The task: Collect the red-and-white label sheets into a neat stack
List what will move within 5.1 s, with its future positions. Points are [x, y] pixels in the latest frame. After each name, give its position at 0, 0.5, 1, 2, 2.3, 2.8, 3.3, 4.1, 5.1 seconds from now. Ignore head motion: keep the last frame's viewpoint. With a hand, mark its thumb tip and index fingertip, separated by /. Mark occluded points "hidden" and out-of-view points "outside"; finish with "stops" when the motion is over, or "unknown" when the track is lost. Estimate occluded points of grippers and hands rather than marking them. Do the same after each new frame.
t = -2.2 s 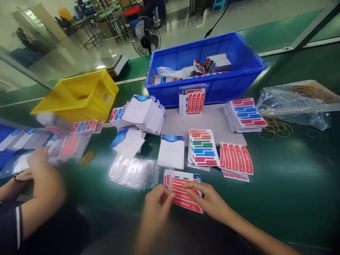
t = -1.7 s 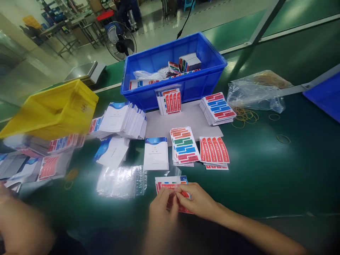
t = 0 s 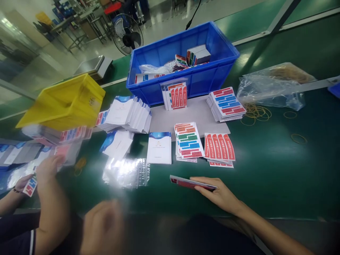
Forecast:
red-and-white label sheet bundle: [192, 184] [198, 189] [199, 195] [199, 196] [192, 193] [189, 197] [181, 190] [179, 188] hidden
clear plastic zip bag: [166, 184] [160, 179] [161, 184] [161, 184] [159, 180] [160, 183] [157, 183] [180, 186] hidden
right hand: [197, 187]/[189, 175] [201, 187]/[195, 176] [202, 190]/[197, 189] [201, 190]/[199, 192] [196, 191]/[190, 188] [209, 202]/[189, 180] [195, 197]/[187, 186] [186, 188]/[188, 188] [197, 163]/[195, 165]

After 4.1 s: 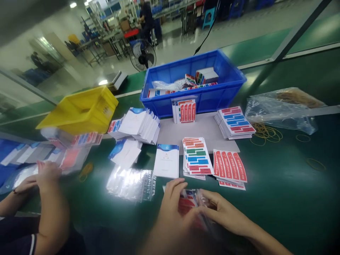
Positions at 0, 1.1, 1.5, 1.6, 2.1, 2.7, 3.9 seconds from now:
red-and-white label sheet bundle: [187, 205] hidden hidden [209, 193] [202, 187] [200, 192] [197, 198]
clear plastic zip bag: [189, 204] hidden hidden [210, 192] [201, 186] [200, 191] [196, 196]
right hand: [195, 207]/[197, 208] [207, 181]/[204, 182] [209, 184]/[208, 191] [207, 183]/[206, 191] [205, 181]/[202, 184] [201, 185]/[198, 188] [201, 186]/[198, 190]

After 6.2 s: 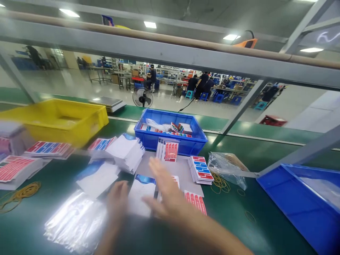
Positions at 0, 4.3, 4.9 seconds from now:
red-and-white label sheet bundle: hidden [147, 246] [144, 253]
left hand: [125, 184]/[126, 183] outside/[146, 251] [107, 243]/[103, 237]
right hand: [144, 201]/[151, 165] [156, 248]/[153, 213] [152, 246]/[147, 248]

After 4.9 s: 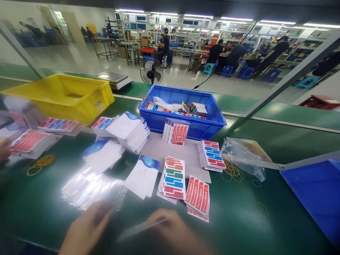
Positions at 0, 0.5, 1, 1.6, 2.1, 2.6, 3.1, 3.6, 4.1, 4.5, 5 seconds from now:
red-and-white label sheet bundle: [142, 228] [148, 227] [141, 241] [143, 240] [144, 236] [141, 237] [146, 233] [152, 233] [168, 228] [169, 239] [168, 246]
clear plastic zip bag: [101, 195] [98, 202] [132, 214] [135, 213] [142, 213] [141, 213] [141, 228] [125, 220] [109, 213] [123, 222] [123, 222]
left hand: [111, 213]/[108, 206] [105, 220]/[103, 218] [140, 236]/[138, 240] [145, 250]/[144, 254] [154, 244]/outside [146, 242]/[148, 249] [145, 254]/outside unknown
right hand: [150, 224]/[146, 224] [156, 224]/[159, 201] [143, 250]/[136, 245] [143, 252]/[136, 245] [144, 244]/[142, 251] [143, 245]/[139, 249] [150, 238]/[147, 246] [161, 237]/[156, 225] [174, 235]/[164, 229] [177, 238]/[169, 231] [175, 240]/[166, 240]

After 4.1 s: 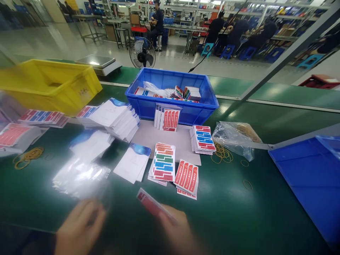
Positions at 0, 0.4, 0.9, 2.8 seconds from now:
red-and-white label sheet bundle: [156, 207] [157, 216] [155, 222] hidden
clear plastic zip bag: [98, 197] [115, 204] [115, 204] [112, 199]
left hand: [102, 210]/[100, 211] [133, 210]/[132, 216] [136, 214]/[137, 217] [138, 210]/[140, 207]
right hand: [160, 212]/[153, 208] [164, 214]/[159, 209] [161, 216]/[155, 216] unknown

